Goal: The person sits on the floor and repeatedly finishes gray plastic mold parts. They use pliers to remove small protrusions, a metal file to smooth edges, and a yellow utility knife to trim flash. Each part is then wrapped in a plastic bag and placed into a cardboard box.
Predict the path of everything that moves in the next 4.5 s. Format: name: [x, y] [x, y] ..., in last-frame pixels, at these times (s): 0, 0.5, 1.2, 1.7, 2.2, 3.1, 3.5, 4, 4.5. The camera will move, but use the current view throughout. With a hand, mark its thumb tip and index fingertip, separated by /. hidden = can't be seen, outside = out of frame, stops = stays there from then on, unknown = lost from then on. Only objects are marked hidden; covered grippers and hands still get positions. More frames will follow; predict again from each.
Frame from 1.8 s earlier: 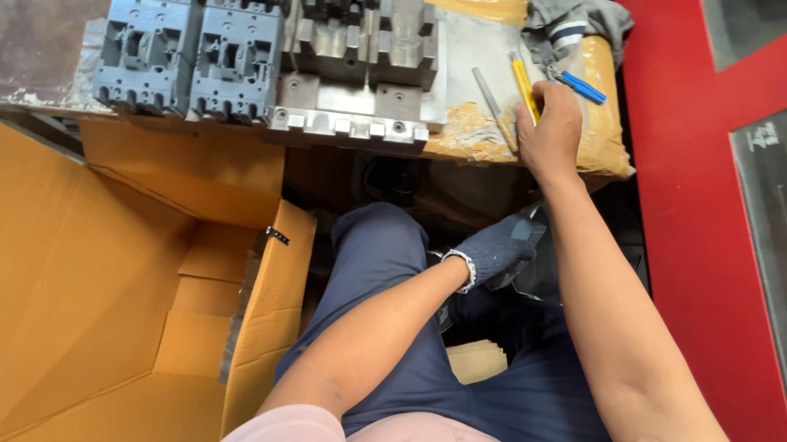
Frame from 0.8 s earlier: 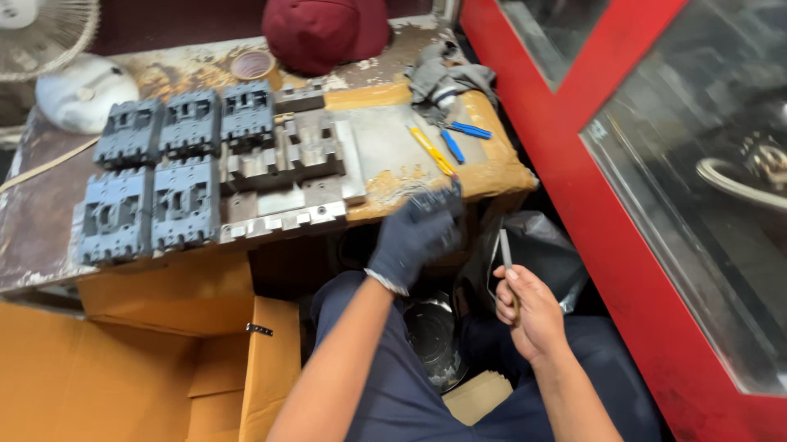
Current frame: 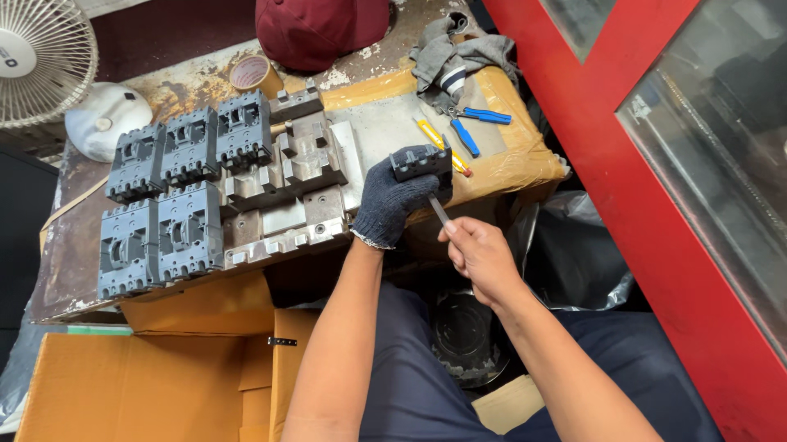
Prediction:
metal file with wooden handle: [441, 215] [493, 224] [575, 239] [661, 241] [491, 241] [469, 213] [460, 202] [478, 261] [526, 253]
gray plastic molded housing: [424, 169] [423, 172] [517, 284] [515, 267] [438, 174] [436, 163] [439, 163] [442, 168] [506, 297]
left hand: [432, 184]/[431, 155] [436, 182]/[437, 158] [528, 307]/[509, 261] [520, 289]/[514, 241] [446, 187]/[440, 151] [448, 177]/[440, 146] [449, 175]/[441, 143] [454, 177]/[444, 138] [504, 302]/[496, 278]
right hand: [448, 224]/[442, 240] [437, 208]/[434, 225] [563, 258]/[554, 266] [630, 266]/[616, 271] [504, 256]/[497, 274] [453, 204]/[448, 220] [457, 203]/[455, 222] [484, 269]/[483, 286] [526, 278]/[519, 272]

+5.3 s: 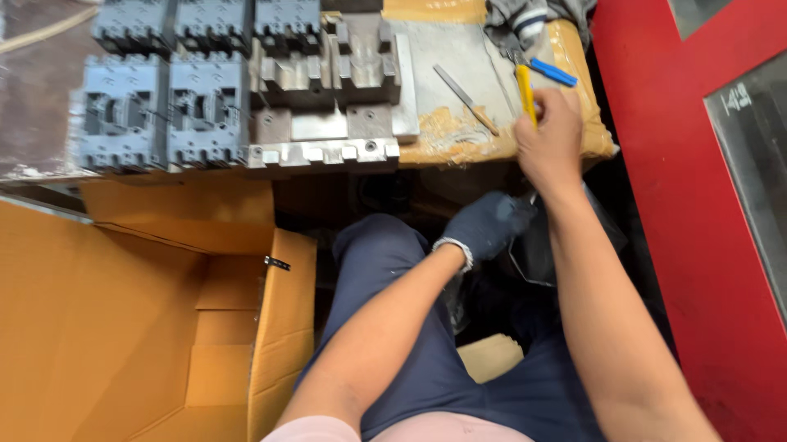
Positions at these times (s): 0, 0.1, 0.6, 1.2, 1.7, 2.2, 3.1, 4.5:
yellow utility knife: [526, 93] [562, 167] [521, 276] [512, 275] [556, 259] [527, 277] [510, 259] [497, 276]
gray plastic molded housing: [526, 214] [513, 209] [519, 229] [511, 230] [520, 256] [502, 232] [523, 229] [484, 222]
left hand: [526, 218]/[522, 218] [521, 215]/[529, 210] [526, 230]/[529, 208] [518, 222]/[522, 211] [521, 226]/[539, 222] [490, 191]/[523, 198] [518, 227]/[532, 183] [467, 182]/[495, 177]
right hand: [531, 122]/[534, 104] [559, 175]/[557, 162] [520, 281]/[522, 272] [522, 284]/[510, 284] [535, 260]/[543, 243] [513, 281]/[529, 268] [511, 271]/[520, 281] [496, 278]/[495, 273]

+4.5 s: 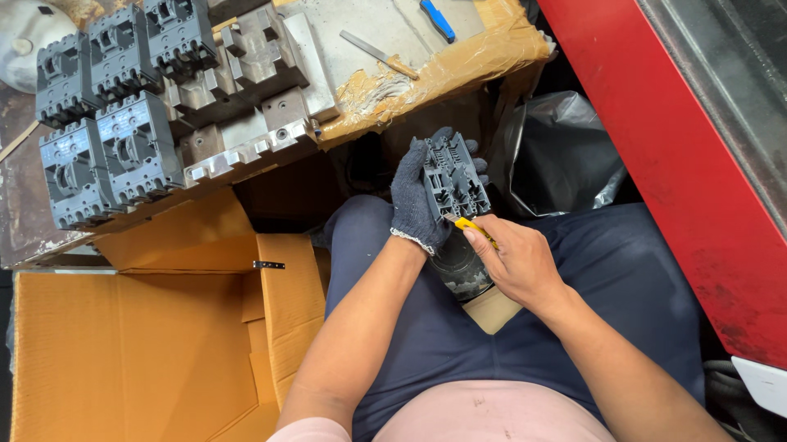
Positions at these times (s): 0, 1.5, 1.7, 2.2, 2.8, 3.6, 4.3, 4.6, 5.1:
yellow utility knife: [473, 230] [457, 228] [458, 226] [467, 219] [489, 200] [518, 212] [560, 186] [510, 200] [487, 204]
gray plastic molded housing: [453, 178] [437, 166] [437, 165] [434, 164] [438, 167] [453, 168] [502, 238] [455, 172] [477, 179]
left hand: [418, 143]/[451, 128] [416, 145]/[442, 128] [415, 146]/[442, 129] [406, 145]/[437, 129] [401, 143]/[436, 130] [418, 150]/[451, 116] [500, 201]/[522, 197] [425, 153]/[458, 119] [463, 175]/[481, 126]
right hand: [468, 233]/[471, 227] [455, 242]/[463, 237] [457, 241]/[464, 233] [473, 228]/[477, 218] [493, 210]/[496, 193] [491, 214]/[492, 195] [529, 196]/[536, 171] [516, 210]/[508, 194] [486, 218]/[499, 227]

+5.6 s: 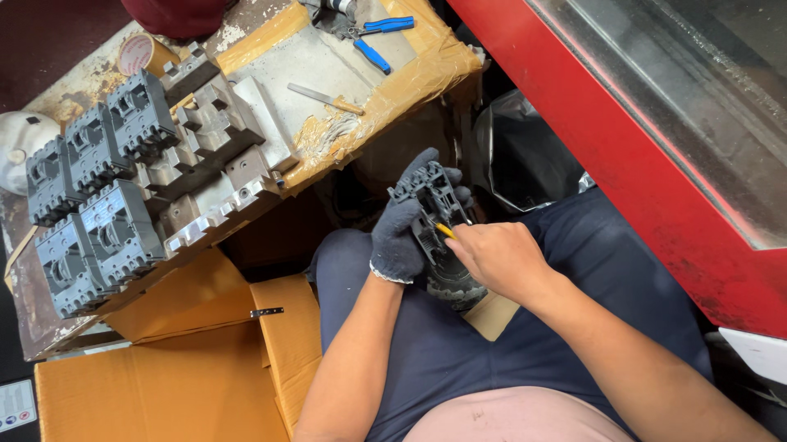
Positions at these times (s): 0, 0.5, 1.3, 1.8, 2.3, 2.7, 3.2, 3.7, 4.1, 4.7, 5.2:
yellow utility knife: [445, 231] [448, 251] [419, 290] [456, 236] [455, 233] [451, 238] [445, 245] [448, 237] [488, 231] [472, 245] [535, 210]
gray plastic molded housing: [432, 206] [404, 210] [397, 210] [392, 211] [394, 209] [387, 207] [394, 209] [389, 207] [390, 208] [436, 210] [490, 229]
left hand: [411, 205]/[430, 154] [366, 176]/[396, 150] [368, 178]/[389, 152] [361, 179]/[383, 150] [366, 181]/[384, 150] [357, 183]/[374, 148] [363, 183]/[383, 150] [364, 187]/[377, 150] [357, 194]/[379, 145] [407, 174]/[442, 172] [498, 258]/[470, 172]
right hand: [450, 244]/[468, 245] [443, 254]/[447, 248] [429, 290]/[427, 283] [461, 247]/[450, 224] [461, 240]/[451, 222] [472, 222]/[457, 224] [446, 251]/[443, 239] [448, 245]/[448, 238] [469, 240]/[466, 224] [462, 249]/[460, 231] [517, 196]/[513, 197]

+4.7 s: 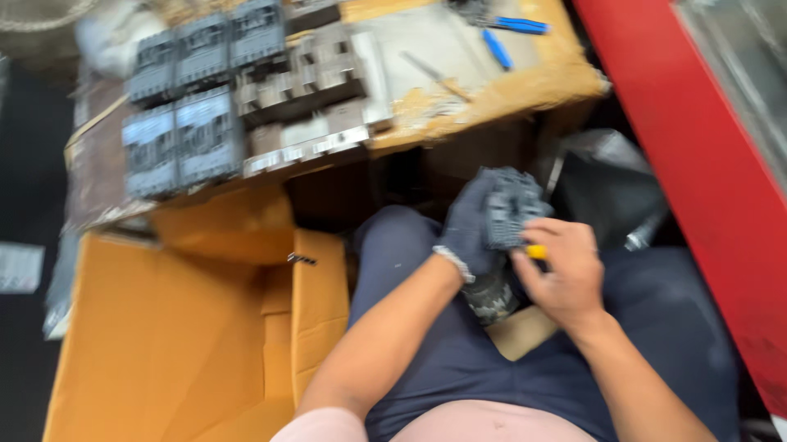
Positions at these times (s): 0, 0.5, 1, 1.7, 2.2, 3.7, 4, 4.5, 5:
yellow utility knife: [536, 252] [600, 242] [542, 232] [541, 227] [546, 219] [583, 230] [513, 107] [479, 76] [479, 76]
gray plastic molded housing: [514, 209] [560, 241] [275, 75] [301, 139] [311, 124] [291, 134] stops
left hand: [490, 170]/[521, 179] [562, 269]/[563, 181] [302, 71]/[249, 24] [287, 72]/[213, 28] [311, 82]/[269, 61] [542, 285]/[557, 280] [548, 286]/[561, 281] [561, 285]/[574, 277] [559, 279]/[572, 268]
right hand: [523, 254]/[530, 235] [587, 221]/[582, 222] [541, 244]/[530, 221] [543, 239]/[536, 214] [548, 231]/[546, 210] [590, 223]/[586, 208] [552, 108]/[536, 109] [539, 179]/[534, 165] [536, 176]/[530, 168]

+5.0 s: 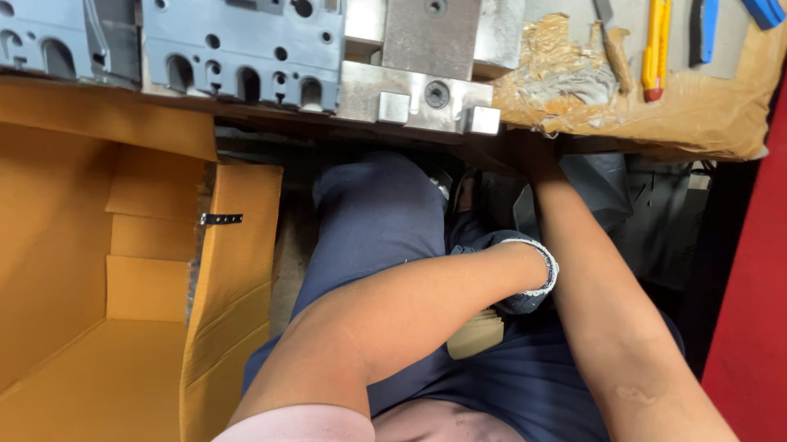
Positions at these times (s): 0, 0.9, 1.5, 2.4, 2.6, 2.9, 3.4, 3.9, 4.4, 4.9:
gray plastic molded housing: hidden [604, 392] [624, 340] [619, 325] [613, 293] [615, 291] [623, 331] [619, 348] [626, 310] [617, 302]
clear plastic bag: hidden [628, 282] [564, 277] [544, 242] [555, 244] [551, 233] [569, 232] [596, 243] [593, 228] [581, 236]
left hand: [521, 301]/[529, 284] [573, 361]/[597, 345] [571, 285]/[599, 264] [566, 254]/[587, 258] [563, 230]/[582, 225] [558, 225]/[574, 205] [555, 284]/[567, 263] [554, 290]/[569, 273] [561, 265]/[574, 214] [559, 263]/[576, 205]
right hand: [514, 135]/[513, 121] [612, 279]/[604, 257] [568, 263]/[547, 244] [560, 247]/[548, 241] [581, 245]/[563, 237] [584, 236]/[563, 229] [606, 238]/[581, 236] [642, 256]/[617, 242] [607, 250]/[583, 230] [578, 245]/[540, 248]

